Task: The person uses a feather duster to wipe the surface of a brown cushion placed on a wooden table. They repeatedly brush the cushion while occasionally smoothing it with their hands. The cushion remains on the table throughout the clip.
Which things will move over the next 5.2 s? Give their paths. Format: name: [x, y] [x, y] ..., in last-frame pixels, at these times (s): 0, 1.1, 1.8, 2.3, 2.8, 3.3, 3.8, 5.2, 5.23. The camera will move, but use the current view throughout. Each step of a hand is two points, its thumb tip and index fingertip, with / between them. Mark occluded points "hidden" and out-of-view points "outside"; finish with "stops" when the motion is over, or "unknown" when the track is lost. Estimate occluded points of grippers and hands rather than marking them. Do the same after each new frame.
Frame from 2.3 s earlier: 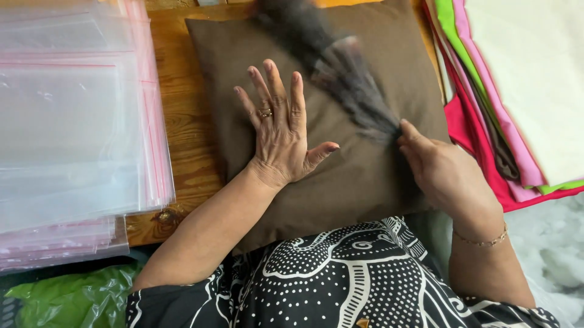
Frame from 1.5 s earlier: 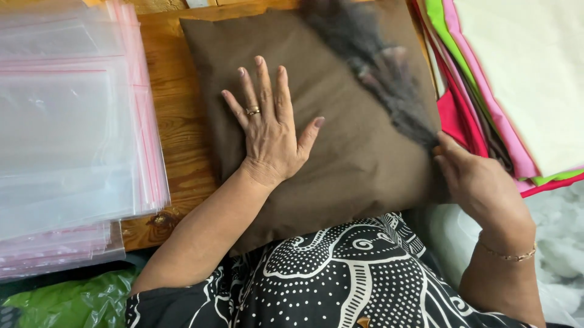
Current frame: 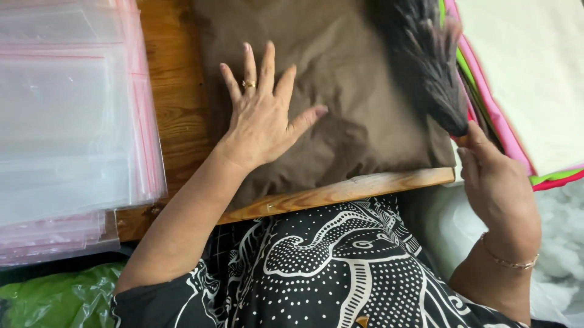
dark feather duster: [433, 59] [407, 57] [359, 68] [300, 126] [315, 122] [322, 95] [302, 122] [442, 65] [443, 65]
brown cushion: [319, 87] [302, 89] [298, 103] [302, 101] [302, 94] [303, 99] [306, 104] [304, 94] [303, 94]
left hand: [324, 118]/[289, 69] [310, 159]/[303, 161] [323, 116]/[272, 52] [312, 121]/[264, 49] [311, 123]/[267, 51] [317, 132]/[257, 54] [305, 127]/[247, 52] [322, 115]/[286, 63] [322, 115]/[287, 64]
right hand: [460, 154]/[465, 124] [454, 154]/[454, 122] [415, 171]/[408, 132] [383, 195]/[377, 159] [399, 201]/[390, 165] [397, 170]/[394, 139] [379, 202]/[373, 163] [439, 133]/[471, 118] [442, 132]/[477, 111]

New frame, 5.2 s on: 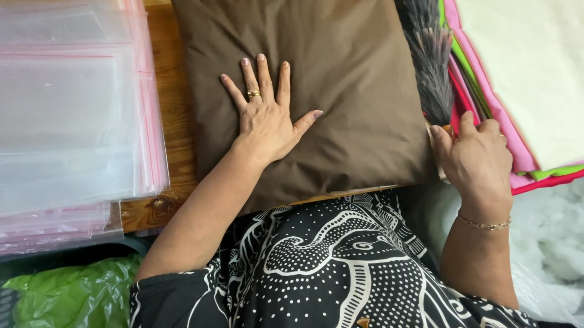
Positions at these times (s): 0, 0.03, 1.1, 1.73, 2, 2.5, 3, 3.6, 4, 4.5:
dark feather duster: [432, 59] [432, 58] [437, 48] stops
brown cushion: [301, 91] [300, 91] [315, 108] [313, 103] [315, 101] [317, 101] [309, 98] [313, 100] [315, 98] [314, 104]
left hand: [319, 111]/[284, 61] [319, 111]/[285, 62] [313, 89]/[298, 55] [299, 59]/[283, 33] [271, 48]/[232, 19] [300, 85]/[260, 48] [281, 123]/[245, 84] [295, 87]/[257, 54] [265, 69]/[248, 40] [292, 76]/[278, 43]
right hand: [433, 129]/[465, 114] [437, 128]/[470, 107] [318, 109]/[317, 70] [329, 74]/[333, 43] [347, 58]/[370, 24] [357, 75]/[381, 28] [369, 102]/[392, 63] [352, 92]/[362, 47] [363, 55]/[378, 24] [337, 71]/[339, 36]

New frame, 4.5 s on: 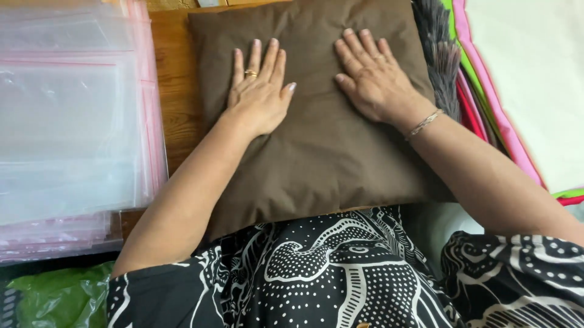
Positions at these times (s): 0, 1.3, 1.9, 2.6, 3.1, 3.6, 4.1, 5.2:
dark feather duster: [443, 66] [443, 66] [443, 66] [416, 56] [394, 47] [415, 26] [356, 40] [404, 46]
brown cushion: [315, 109] [305, 98] [276, 117] [292, 95] [297, 102] [298, 97] [293, 99] [298, 98]
left hand: [292, 82]/[279, 47] [311, 161]/[290, 113] [283, 82]/[262, 53] [321, 86]/[299, 47] [300, 86]/[253, 15] [317, 92]/[267, 36] [312, 110]/[257, 43] [312, 112]/[260, 41]
right hand: [338, 76]/[340, 40] [397, 89]/[362, 58] [311, 158]/[328, 157] [426, 94]/[438, 98] [425, 105]/[411, 75] [460, 80]/[444, 52] [410, 76]/[393, 61] [440, 82]/[427, 64]

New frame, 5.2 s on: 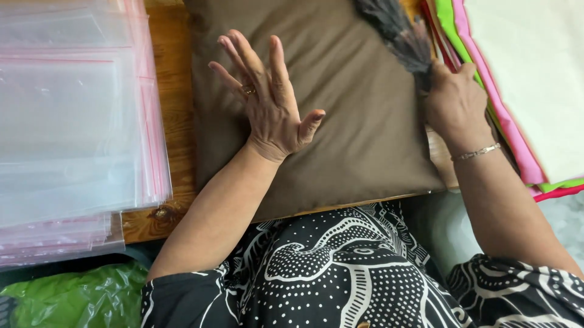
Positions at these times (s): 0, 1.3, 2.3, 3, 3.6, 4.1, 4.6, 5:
dark feather duster: [411, 47] [326, 52] [402, 58] [472, 74] stops
brown cushion: [308, 100] [299, 98] [304, 100] [299, 104] [309, 125] [304, 119] [301, 109] [331, 89]
left hand: [322, 115]/[270, 41] [334, 121]/[288, 46] [312, 95]/[281, 61] [315, 98]/[283, 63] [316, 65]/[305, 30] [285, 63]/[269, 26] [304, 86]/[273, 37] [315, 106]/[309, 65]
right hand: [444, 84]/[431, 65] [374, 95]/[361, 64] [438, 110]/[428, 77] [376, 105]/[365, 84] [329, 100]/[340, 60] [335, 85]/[340, 46] [361, 53]/[363, 31] [318, 119]/[321, 70]

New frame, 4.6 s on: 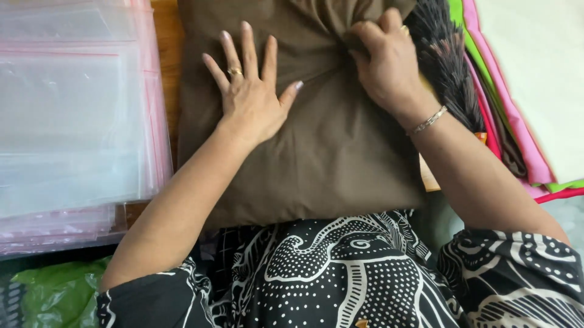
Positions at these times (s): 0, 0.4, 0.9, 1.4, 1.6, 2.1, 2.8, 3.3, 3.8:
brown cushion: [297, 108] [325, 88] [323, 90] [316, 113] [324, 114] [332, 103] [347, 94] [337, 91] [315, 102]
left hand: [299, 86]/[270, 39] [311, 105]/[304, 65] [314, 123]/[301, 88] [300, 82]/[285, 46] [274, 71]/[242, 39] [284, 66]/[261, 46] [324, 127]/[319, 93] [317, 100]/[299, 59] [330, 110]/[321, 73]
right hand: [355, 54]/[356, 33] [312, 117]/[315, 70] [328, 127]/[327, 86] [340, 89]/[342, 53] [376, 61]/[395, 31] [410, 23]/[432, 8] [333, 118]/[343, 74] [345, 114]/[352, 71] [327, 125]/[326, 86]

